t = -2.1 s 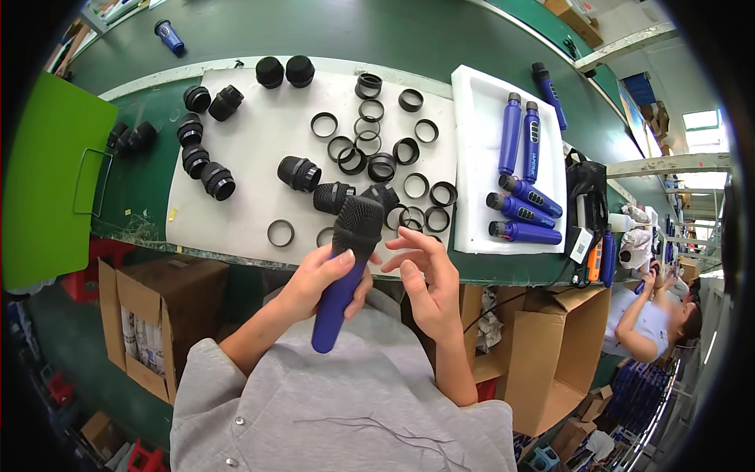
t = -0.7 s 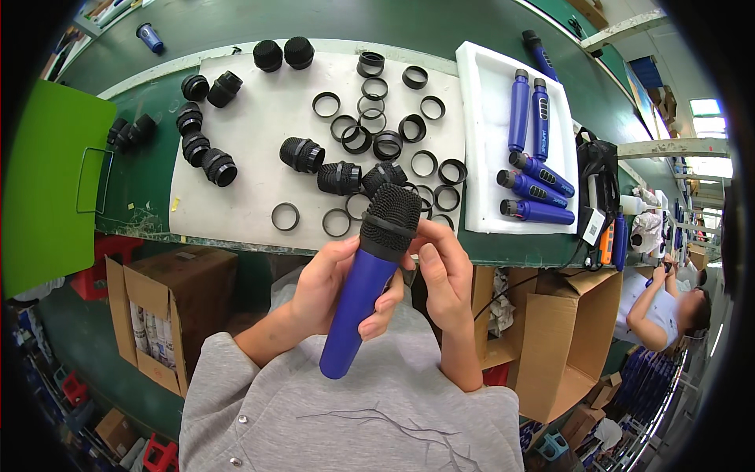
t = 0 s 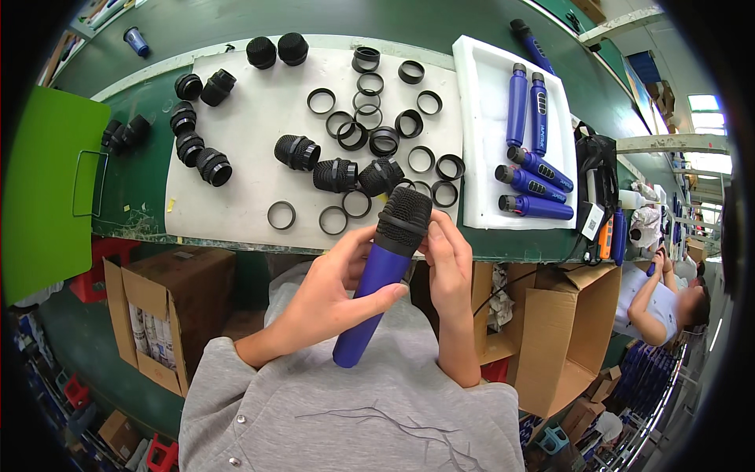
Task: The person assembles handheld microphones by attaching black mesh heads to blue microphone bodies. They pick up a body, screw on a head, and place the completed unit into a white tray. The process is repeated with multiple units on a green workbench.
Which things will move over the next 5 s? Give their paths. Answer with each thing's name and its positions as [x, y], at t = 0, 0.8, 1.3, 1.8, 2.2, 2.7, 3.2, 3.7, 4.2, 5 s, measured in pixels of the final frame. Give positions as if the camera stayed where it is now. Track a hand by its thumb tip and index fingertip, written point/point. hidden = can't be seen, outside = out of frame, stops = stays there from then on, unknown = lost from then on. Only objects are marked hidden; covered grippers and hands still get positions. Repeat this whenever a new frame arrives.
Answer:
blue microphone with black mesh head: [380, 274] [383, 267] [374, 236] [408, 244] [414, 259] [401, 219] [529, 17] [523, 17] stops
blue microphone body: [517, 106] [517, 106] [517, 106] [517, 106] [517, 106] [517, 106] [517, 106] [517, 106] [517, 99] [301, 35]
left hand: [400, 291]/[391, 228] [402, 284]/[386, 220] [389, 254]/[352, 188] [354, 230]/[359, 196] [376, 233]/[399, 221] [381, 209]/[393, 204] [279, 220]/[298, 229] [217, 208]/[239, 213] [278, 154]/[303, 158] [361, 16]/[333, 27]
right hand: [436, 225]/[408, 206] [413, 245]/[407, 204] [411, 253]/[381, 225] [408, 270]/[389, 220] [445, 279]/[375, 245] [392, 267]/[408, 250] [519, 36]/[537, 43] [534, 40]/[544, 50] [513, 81]/[533, 74] [414, 105]/[427, 89]

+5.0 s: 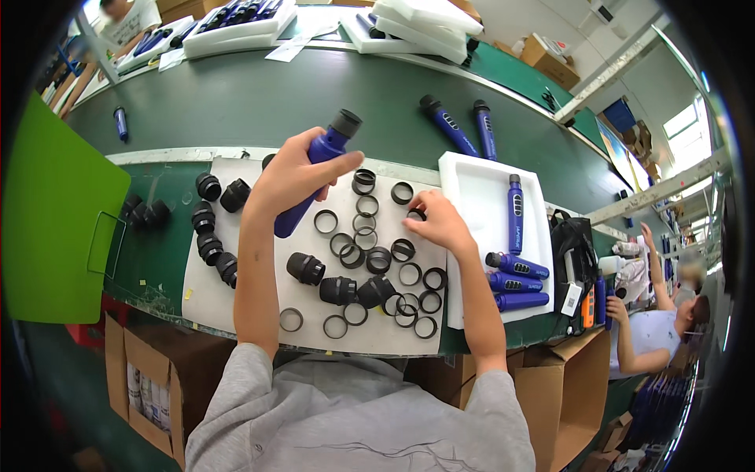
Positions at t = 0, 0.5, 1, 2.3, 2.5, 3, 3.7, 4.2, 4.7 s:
blue microphone body: [314, 172] [352, 178] [300, 150] [343, 199] [340, 201] [338, 200] [338, 199] [338, 197] [344, 202]
black plastic ring: [416, 216] [378, 156] [314, 128] hidden hidden hidden hidden hidden hidden
black mesh microphone head: [306, 269] [306, 269] [306, 269] [403, 171] [403, 173] [402, 172] [403, 174] [402, 174] [407, 180]
left hand: [362, 158]/[339, 161] [392, 209]/[359, 162] [353, 165]/[323, 133] [397, 209]/[376, 173] [399, 211]/[377, 174] [400, 203]/[368, 180] [397, 203]/[375, 178] [397, 200]/[372, 178] [399, 205]/[378, 182]
right hand: [405, 220]/[416, 203] [378, 174]/[387, 124] [295, 262]/[299, 230] [414, 188]/[419, 144] [409, 185]/[418, 150] [407, 170]/[427, 160] [417, 182]/[413, 154] [411, 170]/[415, 167] [417, 153]/[425, 175]

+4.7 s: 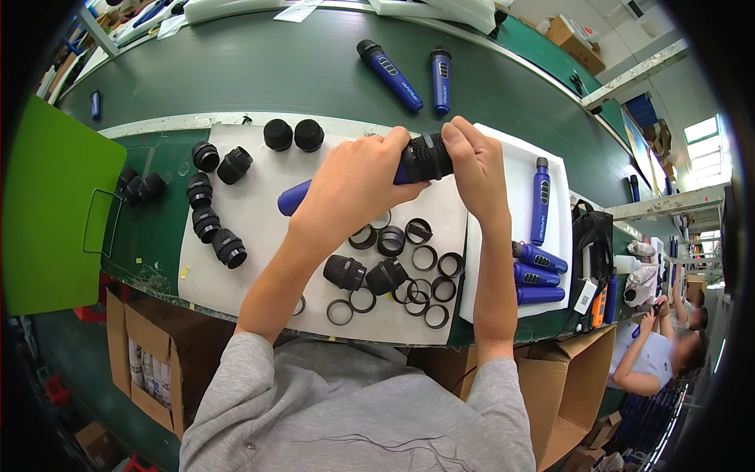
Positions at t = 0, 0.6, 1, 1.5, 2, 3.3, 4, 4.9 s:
left hand: [418, 185]/[395, 157] [425, 180]/[396, 154] [424, 187]/[399, 159] [432, 181]/[404, 155] [429, 179]/[401, 157] [417, 203]/[405, 171] [433, 192]/[401, 158] [419, 179]/[398, 155]
right hand: [443, 127]/[450, 153] [439, 145]/[433, 128] [437, 128]/[450, 155] [445, 145]/[436, 133] [445, 144]/[436, 129] [441, 182]/[430, 136] [444, 164]/[439, 127] [439, 149]/[437, 141]

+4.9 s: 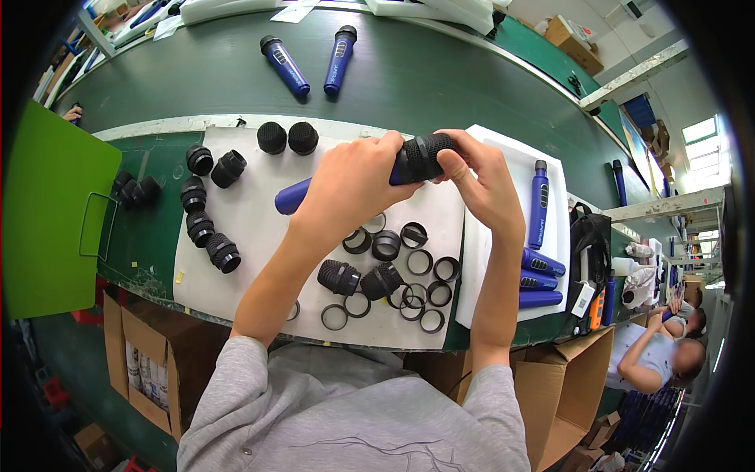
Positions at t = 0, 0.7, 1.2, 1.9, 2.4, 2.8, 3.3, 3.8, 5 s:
right hand: [435, 153]/[433, 144] [446, 142]/[435, 143] [441, 140]/[433, 139] [435, 133]/[424, 148] [428, 132]/[431, 162] [423, 136]/[441, 162] [435, 150]/[431, 136] [457, 153]/[443, 118] [430, 146]/[432, 134]

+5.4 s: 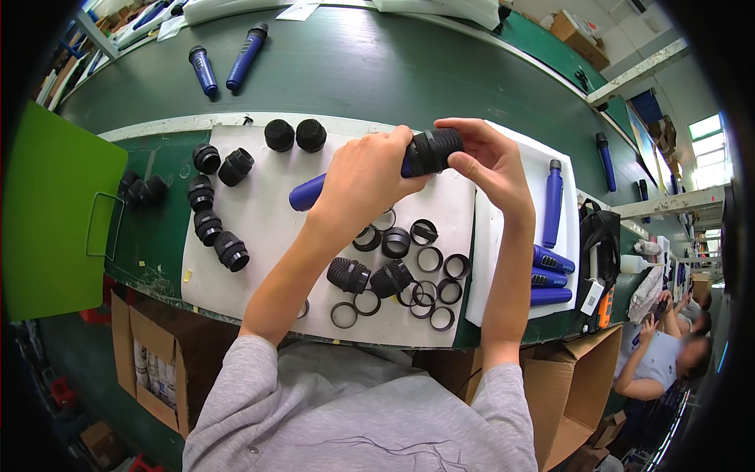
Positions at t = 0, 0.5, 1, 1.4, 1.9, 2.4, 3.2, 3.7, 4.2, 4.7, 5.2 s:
blue microphone body: [361, 175] [362, 174] [366, 179] [381, 182] [423, 240] [426, 219] [425, 233] [399, 202] [394, 196] [392, 188] [397, 188]
black mesh microphone head: [434, 150] [435, 150] [436, 154] [445, 154] [488, 176] [479, 173] [496, 189] [465, 163] [465, 142] [458, 135] [467, 136]
left hand: [421, 176]/[402, 152] [421, 178]/[401, 155] [427, 179]/[403, 159] [442, 191]/[416, 168] [471, 214]/[466, 230] [474, 214]/[452, 213] [468, 246]/[455, 240] [453, 211]/[429, 203] [452, 177]/[442, 177] [461, 171]/[440, 162] [465, 180]/[443, 168]
right hand: [447, 154]/[441, 127] [445, 166]/[442, 123] [446, 148]/[445, 135] [466, 146]/[441, 121] [514, 162]/[496, 107] [490, 131]/[467, 93] [503, 174]/[476, 96] [460, 143]/[461, 152] [472, 146]/[469, 108] [471, 145]/[470, 104] [479, 146]/[476, 100]

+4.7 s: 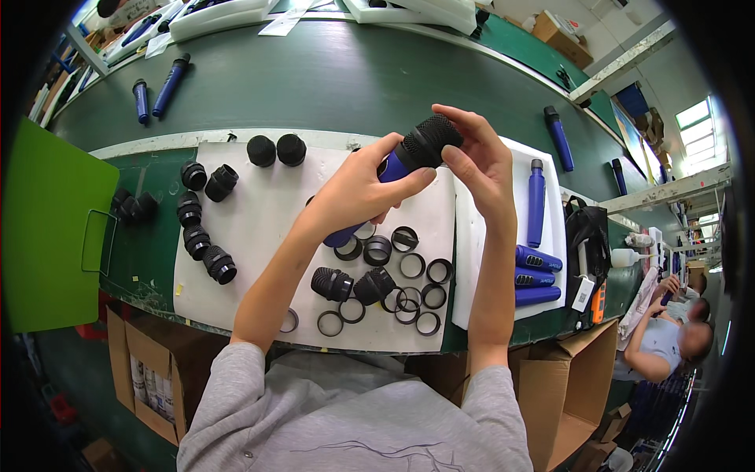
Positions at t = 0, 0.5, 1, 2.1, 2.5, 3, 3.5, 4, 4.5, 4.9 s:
blue microphone body: [368, 197] [373, 197] [370, 182] [359, 180] [354, 180] [350, 177] [340, 175] [345, 176] [346, 180] [350, 182]
black mesh microphone head: [429, 142] [437, 142] [425, 139] [420, 138] [420, 140] [418, 138] [409, 142] [413, 148] [417, 150] [422, 158]
left hand: [433, 176]/[415, 169] [437, 185]/[418, 174] [429, 177]/[407, 163] [420, 173]/[392, 148] [414, 173]/[390, 144] [410, 171]/[386, 146] [400, 171]/[376, 144] [400, 177]/[381, 149] [401, 182]/[386, 149] [406, 186]/[391, 155]
right hand: [442, 151]/[440, 110] [449, 151]/[445, 106] [438, 144]/[436, 107] [428, 135]/[433, 118] [428, 136]/[431, 124] [427, 136]/[428, 117] [415, 134]/[422, 129] [415, 140]/[423, 136] [426, 146]/[422, 131] [427, 131]/[437, 154]

